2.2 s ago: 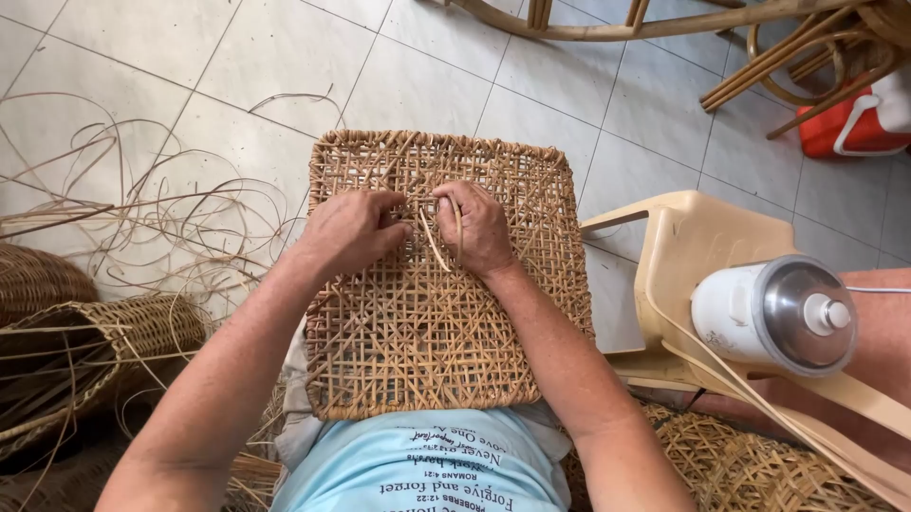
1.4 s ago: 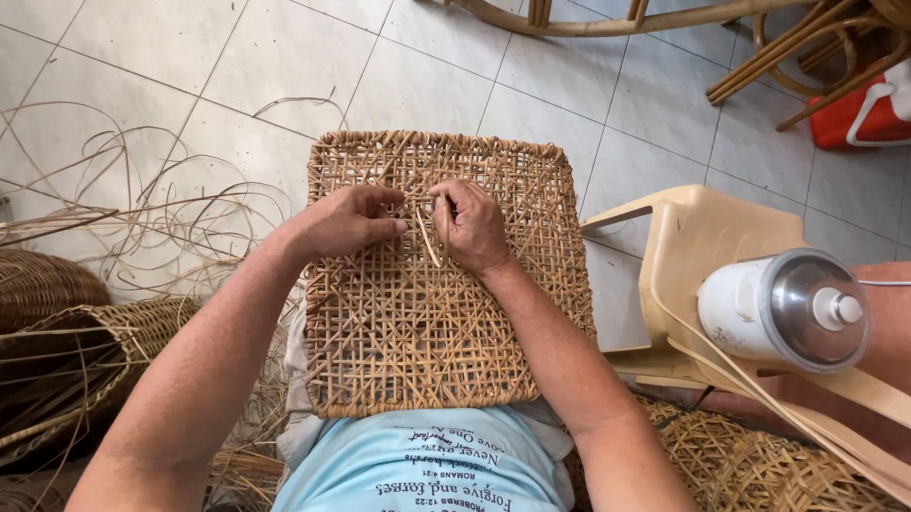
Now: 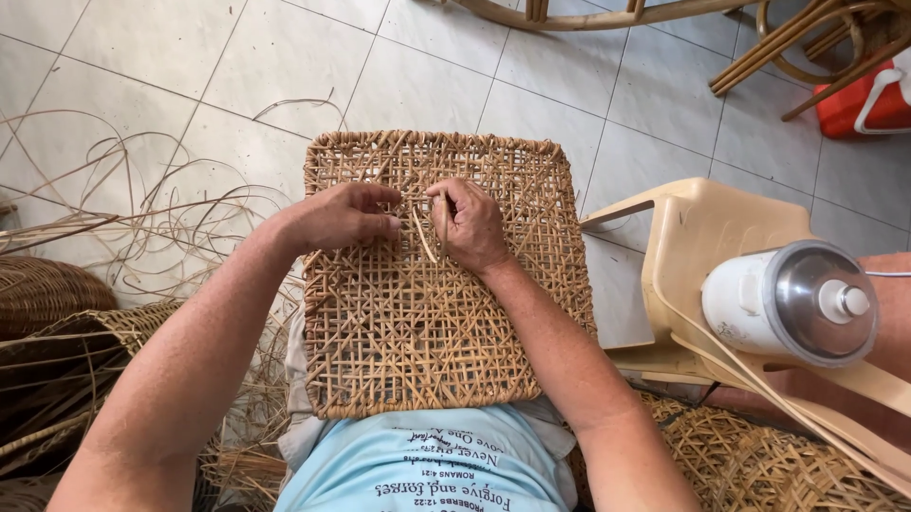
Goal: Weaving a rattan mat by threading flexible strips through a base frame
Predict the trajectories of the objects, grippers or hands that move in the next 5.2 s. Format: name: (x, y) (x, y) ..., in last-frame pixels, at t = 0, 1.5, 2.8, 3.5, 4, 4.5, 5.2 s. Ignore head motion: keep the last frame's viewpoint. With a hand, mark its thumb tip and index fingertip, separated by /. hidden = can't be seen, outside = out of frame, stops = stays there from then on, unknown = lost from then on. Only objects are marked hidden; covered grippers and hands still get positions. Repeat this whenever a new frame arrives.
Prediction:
thin flexible rattan strip: (437, 257) (506, 265) (525, 252) (493, 276) (457, 279) (419, 285) (424, 253)
left hand: (395, 227)/(399, 204) (412, 189)/(421, 179) (405, 184)/(418, 178) (433, 272)/(452, 230) (447, 295)/(449, 232) (439, 302)/(433, 239) (433, 298)/(427, 233)
right hand: (441, 199)/(431, 196) (434, 190)/(423, 182) (447, 183)/(439, 173) (453, 191)/(442, 190) (432, 171)/(429, 178) (407, 163)/(424, 179) (422, 163)/(417, 165)

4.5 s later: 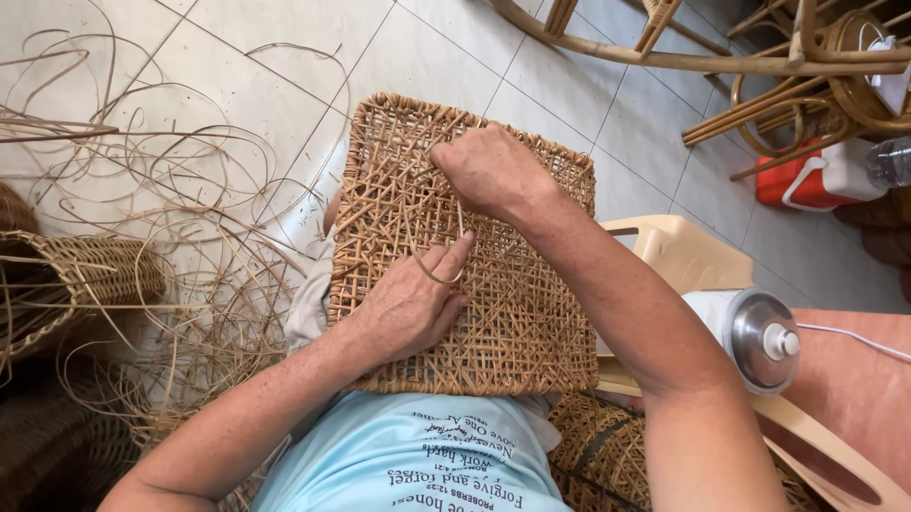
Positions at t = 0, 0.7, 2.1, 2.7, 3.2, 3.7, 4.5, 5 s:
thin flexible rattan strip: (434, 277) (443, 246) (503, 230) (469, 216) (476, 213) (464, 196) (361, 108) (399, 57)
left hand: (459, 299)/(466, 235) (456, 294)/(464, 228) (448, 289)/(462, 232) (419, 195)/(426, 179) (430, 182)/(426, 172) (377, 137)/(377, 140) (364, 111)/(336, 60) outside/(404, 58)
right hand: (449, 153)/(460, 172) (461, 156)/(453, 157) (478, 185)/(467, 182) (477, 189)/(471, 192) (474, 191)/(469, 190) (463, 194)/(456, 181) stops

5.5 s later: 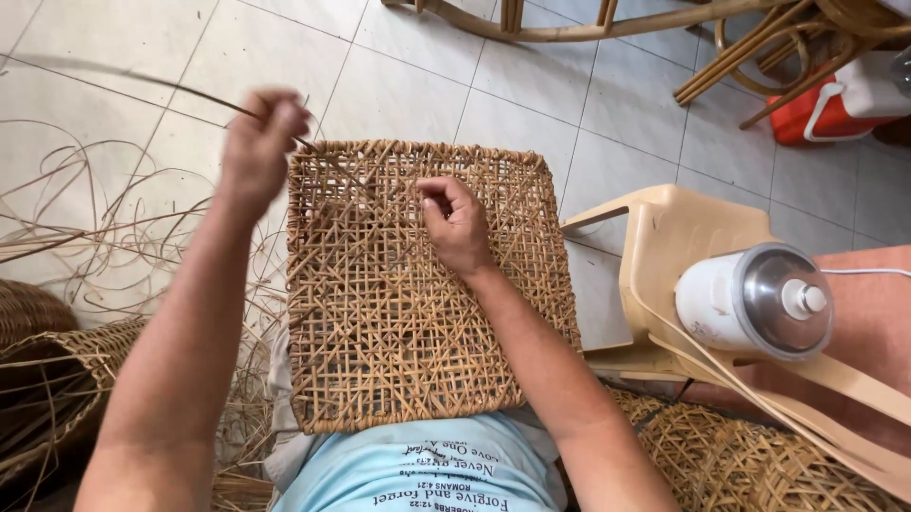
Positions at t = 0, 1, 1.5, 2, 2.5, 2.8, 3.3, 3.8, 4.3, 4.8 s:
thin flexible rattan strip: (235, 107) (215, 97) (116, 105) (247, 123) (356, 151) (429, 169) (413, 165) (447, 251) (448, 219) (459, 224)
left hand: (294, 111)/(299, 101) (274, 114)/(276, 116) (6, 53)/outside (223, 91)/(185, 55) (321, 132)/(324, 121) (344, 142)/(356, 135) (332, 133)/(354, 130) (391, 229)/(398, 189) (410, 284)/(424, 251) (408, 283)/(431, 248)
right hand: (425, 202)/(416, 189) (409, 198)/(409, 204) (356, 175)/(341, 149) (332, 181)/(295, 149) (369, 176)/(363, 164) (381, 157)/(364, 154) (390, 145)/(373, 133) (414, 157)/(400, 155) (405, 181)/(397, 182) (398, 179)/(394, 181)

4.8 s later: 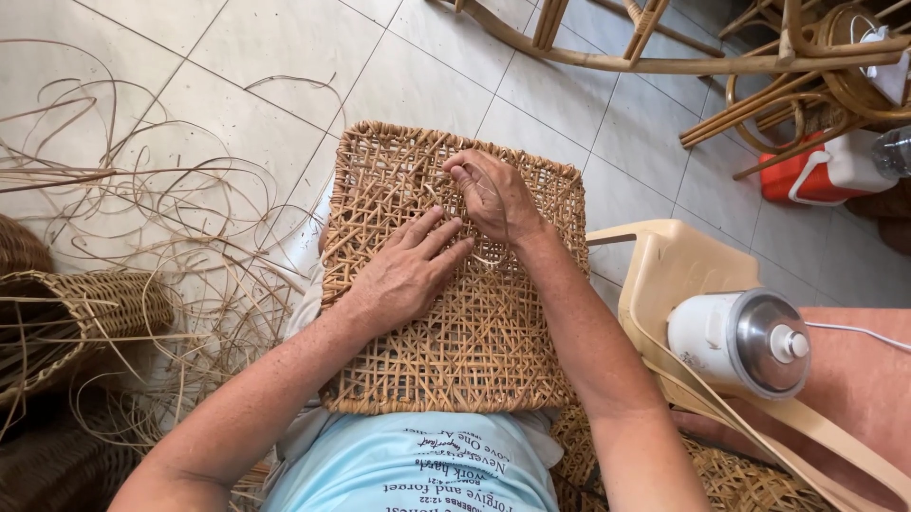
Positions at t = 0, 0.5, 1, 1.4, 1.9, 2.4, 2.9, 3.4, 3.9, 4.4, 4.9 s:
thin flexible rattan strip: (503, 220) (493, 204) (474, 185) (452, 177) (472, 183) (491, 270) (454, 279) (437, 280) (423, 271) (413, 276) (406, 267)
left hand: (444, 269)/(471, 239) (444, 270)/(474, 237) (442, 270)/(477, 233) (443, 268)/(474, 225) (447, 264)/(473, 223) (450, 277)/(475, 248) (422, 212)/(428, 197) (407, 184)/(404, 179) (406, 186)/(405, 176) (407, 180)/(411, 168) (414, 176)/(407, 171)
right hand: (452, 168)/(445, 169) (446, 158)/(441, 168) (431, 154)/(437, 169) (416, 143)/(428, 155) (421, 142)/(423, 157) (445, 186)/(434, 182) (450, 203)/(436, 199) (446, 209)/(435, 202) (441, 206)/(432, 200) stops

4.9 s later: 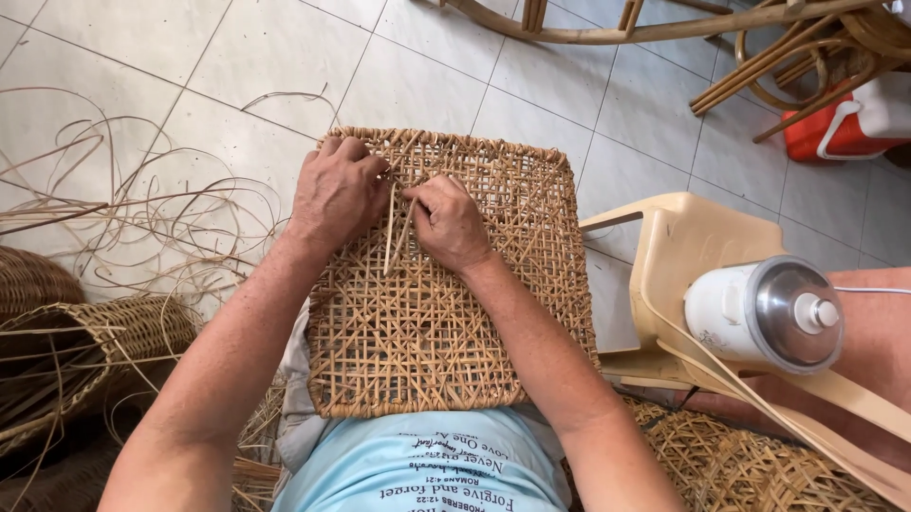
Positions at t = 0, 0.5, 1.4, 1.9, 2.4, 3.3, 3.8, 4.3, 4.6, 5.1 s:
thin flexible rattan strip: (389, 267) (387, 265) (399, 273) (407, 252) (410, 230) (409, 207) (412, 204) (283, 41) (293, 76) (305, 189)
left hand: (384, 176)/(378, 171) (380, 180)/(381, 173) (382, 182)/(379, 173) (379, 176)/(374, 178) (384, 173)/(377, 176) (383, 170)/(357, 129) (369, 136)/(362, 145) unknown

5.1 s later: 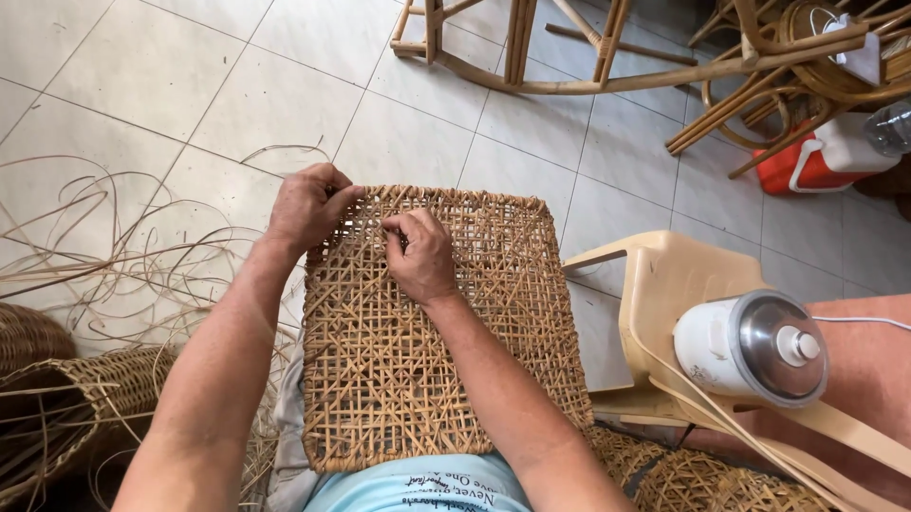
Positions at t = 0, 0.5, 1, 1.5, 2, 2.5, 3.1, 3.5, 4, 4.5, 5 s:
thin flexible rattan strip: (296, 228) (256, 109) (208, 114) (359, 179) (410, 192) (416, 187) (437, 191) (433, 227) (404, 202) (414, 197) (441, 189)
left hand: (361, 193)/(346, 193) (279, 112)/(269, 124) (171, 56)/(137, 53) (363, 159)/(356, 146) (351, 150)/(356, 128) (340, 144)/(361, 147) (392, 236)/(390, 191) (411, 290)/(433, 259) (354, 182)/(355, 157) (349, 168)/(346, 151) (366, 197)/(334, 147)
right hand: (394, 237)/(386, 228) (395, 215)/(384, 203) (321, 199)/(299, 178) (365, 197)/(357, 183) (381, 181)/(374, 168) (375, 173)/(367, 167) (403, 171)/(392, 167) (406, 215)/(402, 209) (374, 206)/(366, 199) (371, 184)/(366, 172) (405, 170)/(397, 158)

